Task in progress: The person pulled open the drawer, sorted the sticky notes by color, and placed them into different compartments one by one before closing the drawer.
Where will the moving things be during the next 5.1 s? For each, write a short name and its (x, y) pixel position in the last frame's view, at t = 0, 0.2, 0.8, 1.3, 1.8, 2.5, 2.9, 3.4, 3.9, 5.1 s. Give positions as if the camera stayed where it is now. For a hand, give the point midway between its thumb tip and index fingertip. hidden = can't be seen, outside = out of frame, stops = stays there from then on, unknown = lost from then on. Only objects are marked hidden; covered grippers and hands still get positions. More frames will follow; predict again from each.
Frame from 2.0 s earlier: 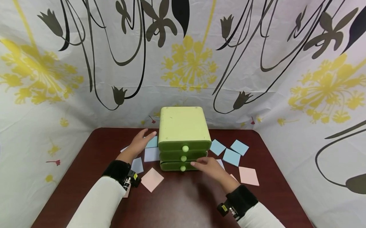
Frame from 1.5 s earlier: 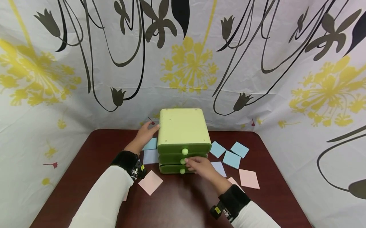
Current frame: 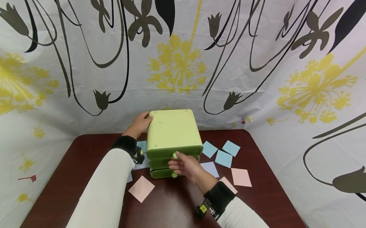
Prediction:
green drawer with round knob: (175, 152) (175, 152) (175, 157) (176, 161) (177, 164) (177, 166) stops
left hand: (152, 114) (153, 114) (153, 114) (153, 114) (153, 114) (153, 115) (153, 114) (153, 114) (143, 121) (142, 167)
right hand: (175, 156) (175, 157) (175, 164) (176, 172) (177, 178) (178, 183) unknown

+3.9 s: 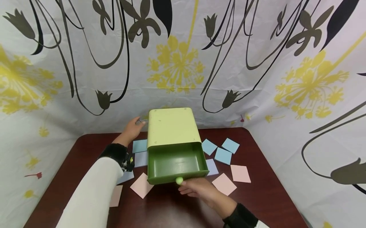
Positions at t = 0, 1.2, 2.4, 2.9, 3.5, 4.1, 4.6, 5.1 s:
pink sticky note pad: (224, 185) (224, 185) (222, 185) (223, 185) (224, 187) (225, 186) (227, 176) (227, 150)
left hand: (143, 120) (143, 164) (165, 189) (169, 190) (169, 191) (168, 192) (166, 192) (155, 192)
right hand: (182, 186) (227, 174) (224, 181) (224, 183) (226, 183) (229, 181) (231, 171) (236, 146)

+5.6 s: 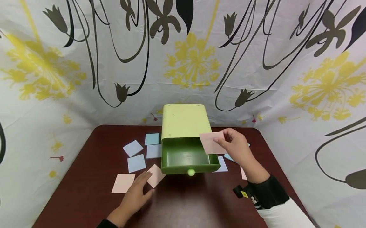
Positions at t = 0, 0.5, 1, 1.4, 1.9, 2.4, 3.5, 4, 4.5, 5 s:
pink sticky note pad: (213, 143) (190, 148) (177, 155) (177, 157) (179, 157) stops
left hand: (154, 182) (146, 181) (145, 181) unknown
right hand: (219, 139) (195, 145) (182, 152) (180, 153) (183, 150) (187, 149) (232, 138) (249, 147) (256, 157) (258, 166)

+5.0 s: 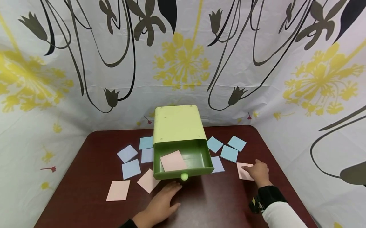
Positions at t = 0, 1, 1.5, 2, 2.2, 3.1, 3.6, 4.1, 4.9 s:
pink sticky note pad: (246, 172) (246, 171) (245, 172) (245, 173) (244, 174) (241, 164) (234, 151) (220, 149) (195, 155)
left hand: (183, 197) (192, 198) unknown
right hand: (253, 165) (248, 174) (249, 175) (250, 175) (250, 175) (249, 160) (243, 146) (229, 143) (203, 149)

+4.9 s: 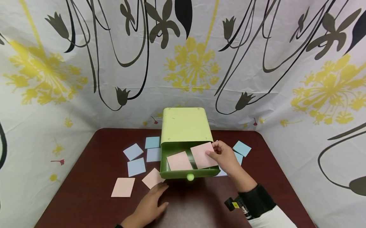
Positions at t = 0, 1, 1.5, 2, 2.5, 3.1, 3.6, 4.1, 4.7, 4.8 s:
pink sticky note pad: (204, 155) (193, 159) stops
right hand: (210, 151) (198, 154) (197, 155) (198, 152) (200, 151) (197, 157) (186, 163) (173, 169) (158, 177) (156, 179)

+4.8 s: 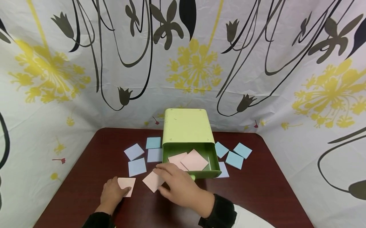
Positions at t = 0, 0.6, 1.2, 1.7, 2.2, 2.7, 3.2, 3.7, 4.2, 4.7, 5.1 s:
pink sticky note pad: (126, 187) (126, 187) (125, 187) (126, 187) (127, 186) (130, 172) (153, 161) (167, 157) (181, 159) (186, 162) (190, 162)
left hand: (123, 186) (124, 188) (124, 188) (123, 185) (122, 182) (124, 167) (147, 154) (161, 150) (174, 151) (183, 159) (186, 156)
right hand: (158, 179) (151, 185) (148, 192) (153, 194) (162, 193) (185, 180) (216, 170) (232, 171) (238, 173) (240, 174) (239, 176)

